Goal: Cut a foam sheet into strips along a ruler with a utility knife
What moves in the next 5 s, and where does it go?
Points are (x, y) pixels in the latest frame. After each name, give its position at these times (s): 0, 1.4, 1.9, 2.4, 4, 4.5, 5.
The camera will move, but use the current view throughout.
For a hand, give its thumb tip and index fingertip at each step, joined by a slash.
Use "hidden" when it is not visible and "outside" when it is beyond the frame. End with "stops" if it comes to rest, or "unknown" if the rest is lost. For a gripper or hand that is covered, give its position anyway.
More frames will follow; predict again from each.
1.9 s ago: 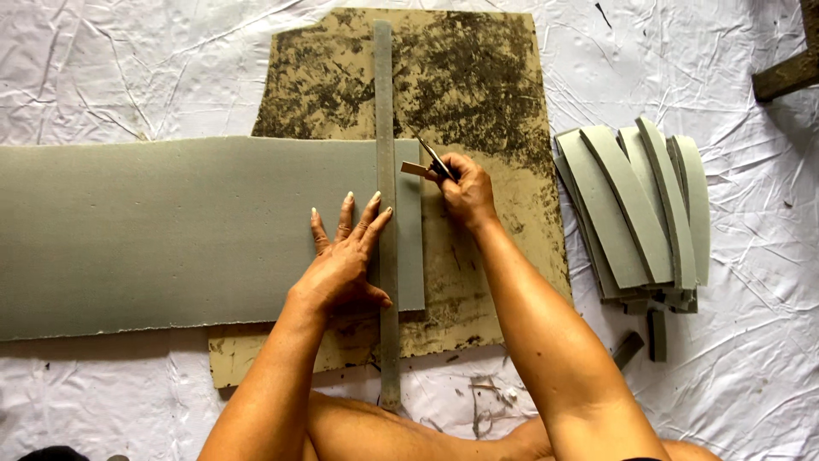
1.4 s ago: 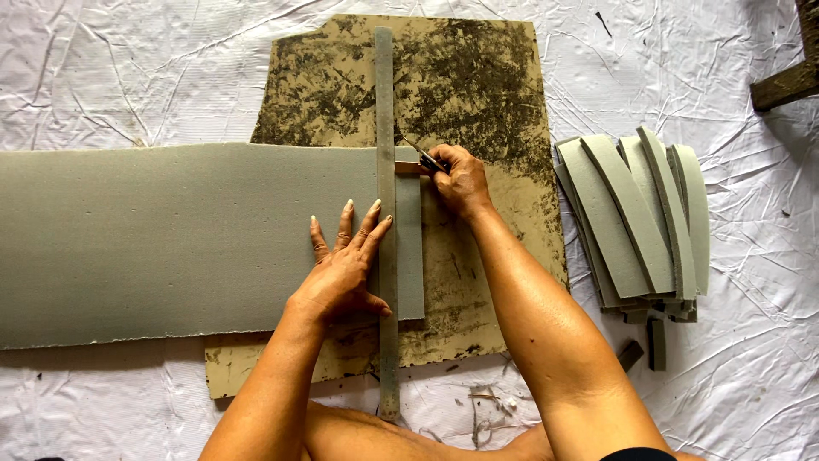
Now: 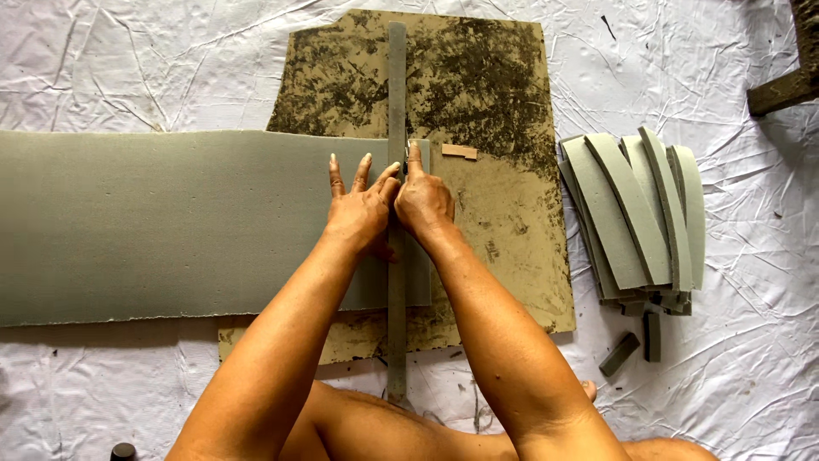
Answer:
large grey foam sheet: (215, 225) (215, 225) (215, 225) (205, 224) (83, 234) (126, 196) (219, 166)
long metal ruler: (397, 213) (393, 215) (391, 213) (360, 199) (478, 162) stops
black-handled knife: (407, 166) (503, 261) (740, 227) (484, 148) (423, 232) (415, 206) (492, 160)
small brown spacer: (459, 151) (459, 151) (459, 151) (460, 150) (398, 243) (394, 227) (472, 175)
grey foam strip: hidden (480, 215) (678, 209) (703, 223) stops
left hand: (390, 259)/(397, 187) (393, 264)/(395, 184) (410, 297)/(405, 212) (372, 282)/(366, 198) (262, 244)/(229, 234) (257, 308)/(261, 303) (281, 243)/(305, 247)
right hand: (409, 181)/(412, 145) (487, 264)/(487, 266) (696, 224)/(716, 236) (473, 164)/(485, 140) (412, 247)/(414, 245) (405, 228)/(411, 230) (483, 174)/(487, 170)

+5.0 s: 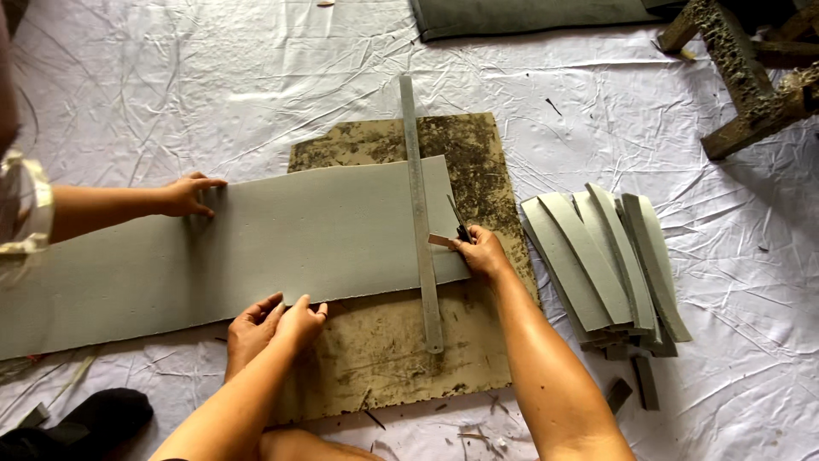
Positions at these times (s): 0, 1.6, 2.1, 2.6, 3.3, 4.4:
large grey foam sheet: (237, 252) (353, 238) stops
long metal ruler: (420, 215) (420, 215) (420, 215) (420, 215) (455, 234) (459, 235)
black-handled knife: (461, 227) (688, 424) (535, 264) (538, 267) (515, 180) (496, 177)
small brown spacer: (442, 241) outside (510, 296) (524, 287) (501, 190) (483, 185)
left hand: (286, 312)/(308, 315) outside unknown
right hand: (455, 239)/(457, 235) (656, 439)/(666, 445) (535, 296)/(530, 283) (528, 283)/(528, 277) (508, 195)/(508, 193) (499, 187)/(493, 183)

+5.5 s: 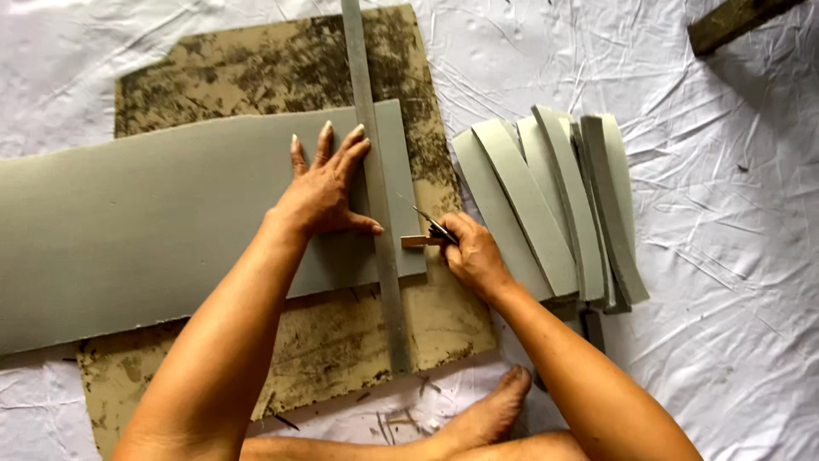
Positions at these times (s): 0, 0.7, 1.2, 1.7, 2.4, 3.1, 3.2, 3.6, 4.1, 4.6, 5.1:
black-handled knife: (434, 224) (426, 233) (425, 233) (423, 95) (407, 108) (413, 107) (397, 111) (378, 123) (385, 224) (429, 251) (608, 219)
small brown spacer: (417, 241) (410, 246) (409, 247) (392, 113) (390, 125) (405, 100) (414, 101) stops
grey foam strip: hidden hidden hidden hidden hidden hidden hidden hidden hidden (396, 196) (570, 124)
left hand: (382, 237)/(367, 145) (385, 238)/(366, 145) (384, 237)/(366, 144) (384, 237)/(362, 140) (383, 237)/(360, 139) (384, 237)/(366, 145) (383, 238)/(367, 148) (369, 191)/(368, 144) (379, 222)/(366, 147) (380, 240)/(362, 147) (383, 240)/(369, 143)
right hand: (445, 240)/(437, 234) (438, 242)/(429, 240) (438, 243)/(428, 241) (411, 122)/(410, 118) (419, 121)/(406, 117) (416, 120)/(414, 117) (402, 133)/(401, 135) (381, 140)/(379, 106) (395, 249)/(392, 204) (417, 271)/(434, 260) (563, 220)/(577, 222)

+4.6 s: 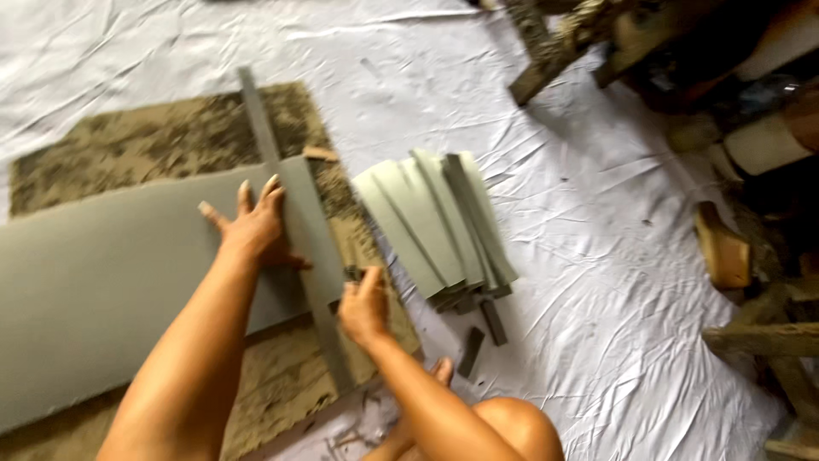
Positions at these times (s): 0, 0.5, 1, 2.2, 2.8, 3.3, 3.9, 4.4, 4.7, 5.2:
long metal ruler: (294, 230) (296, 226) (273, 235) (268, 225) (268, 225) (270, 225) (272, 227) stops
black-handled knife: (353, 271) (475, 217) (371, 149) (297, 150) (289, 153) (290, 154) (329, 211) (333, 266) stops
small brown spacer: (320, 154) (320, 154) (320, 154) (279, 168) (273, 170) (274, 170) (305, 230) (316, 281) stops
grey foam strip: (317, 230) (437, 156) (468, 212) stops
left hand: (309, 268)/(282, 193) (311, 268)/(287, 189) (298, 283)/(268, 201) (295, 290)/(265, 204) (295, 290)/(264, 204) (295, 290)/(266, 205) (295, 278)/(267, 206) (289, 286)/(266, 206) stops
right hand: (346, 291)/(359, 278) (446, 223)/(456, 223) (369, 166)/(374, 163) (292, 167)/(296, 164) (289, 166)/(289, 162) (290, 165)/(289, 161) (323, 233)/(328, 229) (336, 277)/(334, 273) stops

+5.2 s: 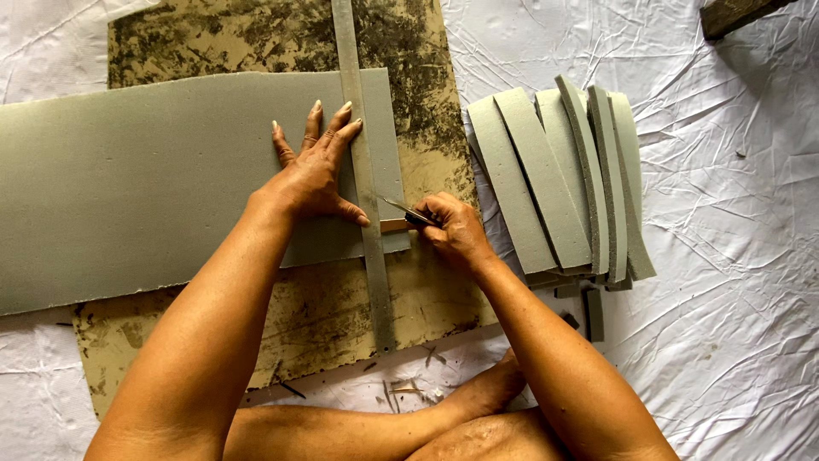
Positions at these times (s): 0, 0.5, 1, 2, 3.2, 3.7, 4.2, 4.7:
long metal ruler: (362, 160) (362, 160) (359, 154) (358, 155) (355, 160) (357, 161) (357, 161) (327, 172)
black-handled knife: (413, 214) (414, 216) (423, 111) (425, 50) (379, 285) (409, 208) (646, 219) (440, 76)
small brown spacer: (395, 225) (396, 225) (400, 124) (399, 73) stops
grey foam strip: hidden hidden hidden hidden (379, 165) (383, 165) (596, 179) (589, 187)
left hand: (367, 229)/(359, 126) (367, 228)/(359, 126) (366, 229)/(353, 120) (365, 230)/(351, 121) (366, 225)/(352, 122) (364, 220)/(355, 124) (368, 231)/(352, 120) (340, 234)/(319, 125)
right hand: (416, 227)/(416, 217) (417, 227)/(416, 217) (418, 134)/(416, 128) (425, 79)/(418, 71) (387, 307)/(387, 250) (401, 215)/(418, 208) (601, 226)/(619, 224) (421, 90)/(436, 79)

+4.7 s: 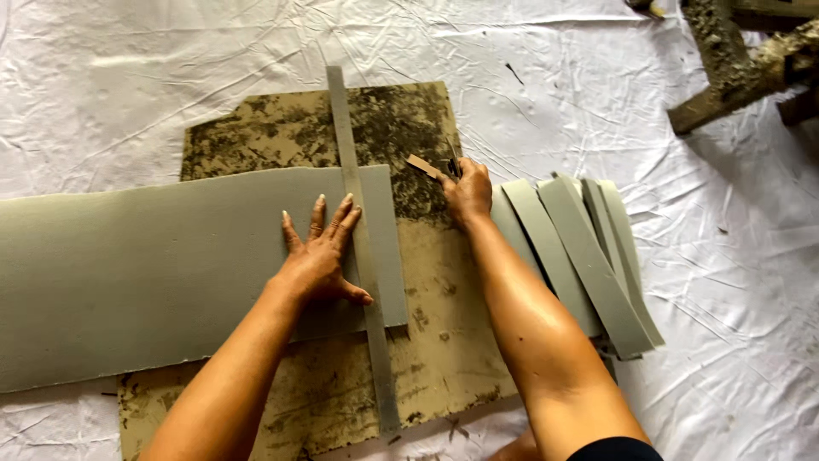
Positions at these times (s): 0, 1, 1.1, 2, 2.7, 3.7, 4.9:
black-handled knife: (454, 166) (404, 164) (403, 163) (421, 265) (412, 276) (367, 177) (407, 296)
small brown spacer: (424, 166) (380, 178) (379, 177) (398, 279) (394, 292) hidden (421, 251)
left hand: (371, 305)/(356, 209) (367, 306)/(357, 210) (367, 306)/(358, 210) (368, 308)/(360, 212) (370, 304)/(361, 211) (357, 281)/(359, 211) (358, 341)/(336, 278)
right hand: (438, 177)/(451, 168) (397, 175)/(396, 171) (397, 175)/(396, 171) (427, 280)/(416, 273) (426, 296)/(415, 286) (369, 195)/(372, 163) (394, 302)/(411, 299)

